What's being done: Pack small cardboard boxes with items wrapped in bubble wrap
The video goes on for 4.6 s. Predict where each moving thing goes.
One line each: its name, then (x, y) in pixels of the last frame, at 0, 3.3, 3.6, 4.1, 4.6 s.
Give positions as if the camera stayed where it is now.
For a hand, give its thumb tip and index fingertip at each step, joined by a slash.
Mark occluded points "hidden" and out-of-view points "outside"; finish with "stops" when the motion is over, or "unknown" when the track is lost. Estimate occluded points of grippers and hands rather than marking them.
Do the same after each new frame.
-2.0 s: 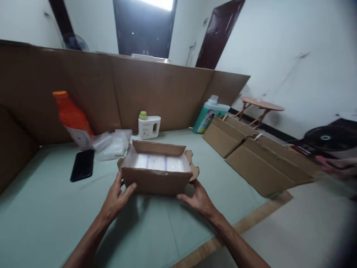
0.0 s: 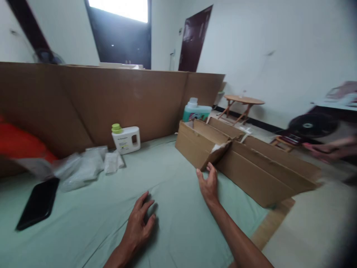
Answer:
open cardboard box with white product package: hidden (75, 232) (96, 204) (106, 204) (92, 211)
bubble wrap strip: (113, 162) (113, 162) (113, 162) (128, 151) (157, 179)
left hand: (152, 215)/(154, 202) outside (54, 263)/(43, 233) (56, 266)/(43, 240) (48, 267)/(48, 238)

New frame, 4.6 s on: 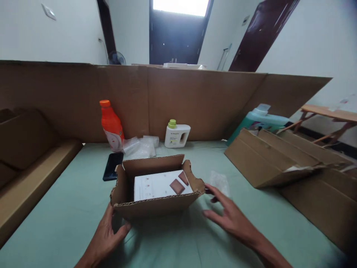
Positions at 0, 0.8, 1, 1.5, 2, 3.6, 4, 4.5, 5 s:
open cardboard box with white product package: (156, 191) (151, 187) (154, 187) (157, 161) (159, 161) (159, 161) (161, 160) (162, 173) (162, 173)
bubble wrap strip: (218, 184) (218, 185) (221, 186) (221, 186) (201, 196) (158, 234) (164, 230) stops
left hand: (129, 217)/(124, 197) (135, 215)/(128, 203) (138, 209)/(130, 199) (142, 180)/(136, 167) (140, 237)/(139, 219) (141, 236)/(150, 229) (139, 179)/(133, 164) (134, 207)/(129, 185) (128, 222)/(129, 203)
right hand: (206, 207)/(203, 185) (216, 195)/(215, 182) (193, 208)/(189, 187) (185, 179)/(183, 167) (198, 189)/(194, 179) (174, 238)/(166, 226) (183, 178)/(183, 169) (196, 197)/(192, 188) outside/(169, 236)

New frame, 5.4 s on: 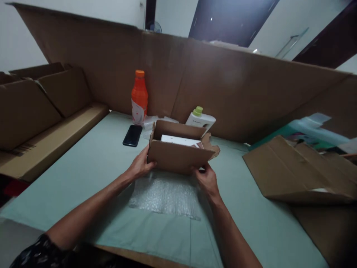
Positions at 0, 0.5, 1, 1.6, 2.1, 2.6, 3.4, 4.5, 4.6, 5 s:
open cardboard box with white product package: (178, 150) (180, 143) (180, 143) (180, 143) (180, 143) (180, 143) (180, 143) (179, 135) (179, 133) (178, 133)
bubble wrap strip: (166, 197) (166, 197) (169, 195) (169, 195) (169, 195) (160, 193) (168, 191) (192, 195) stops
bubble wrap strip with curled end: (150, 123) (150, 123) (150, 123) (145, 121) (143, 202) (137, 200) (137, 224) (159, 209) stops
left hand: (155, 162)/(155, 145) (139, 185)/(138, 171) (137, 161)/(139, 154) (138, 123)/(138, 126) (142, 239)/(145, 224) (107, 192)/(106, 173) (103, 191)/(106, 181) (158, 149)/(156, 136) unknown
right hand: (192, 164)/(196, 161) (194, 188)/(194, 181) (197, 187)/(197, 183) (194, 185)/(194, 183) (180, 198)/(179, 192) (169, 199)/(171, 192) (185, 192)/(185, 192) (188, 154)/(190, 151) (189, 154)/(191, 149) (191, 184)/(193, 178)

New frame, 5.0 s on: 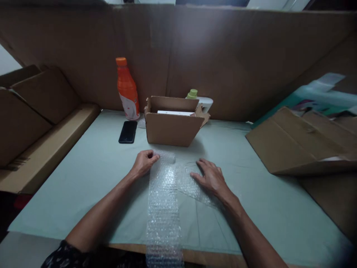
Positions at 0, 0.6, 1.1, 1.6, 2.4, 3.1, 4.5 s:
bubble wrap strip: (194, 183) (216, 198) (181, 182) (164, 189) (165, 182) (165, 185) (161, 193)
bubble wrap strip with curled end: (163, 205) (165, 184) (156, 170) (163, 186) (165, 180) (165, 182) (161, 191)
left hand: (159, 156)/(155, 162) (159, 157)/(160, 148) (175, 215)/(167, 179) (154, 205)/(158, 192) (153, 206)/(155, 197) (153, 206)/(154, 185) (155, 215)/(156, 195)
right hand: (193, 173)/(195, 166) (216, 187)/(217, 168) (192, 184)/(190, 165) (171, 179)/(168, 169) (174, 230)/(164, 221) (174, 233)/(168, 224) (170, 216)/(166, 204)

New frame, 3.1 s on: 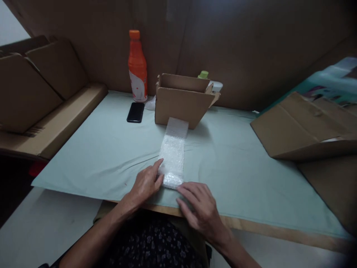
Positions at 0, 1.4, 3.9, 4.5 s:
open cardboard box with white product package: (183, 102) (183, 102) (184, 143) (189, 141)
bubble wrap strip: (173, 155) (170, 162) hidden hidden
bubble wrap strip with curled end: (173, 153) (170, 160) hidden hidden
left hand: (161, 174)/(162, 158) (164, 179)/(165, 163) (148, 143)/(154, 135) (147, 139)/(154, 132)
right hand: (181, 192)/(177, 185) (177, 181)/(173, 171) unknown

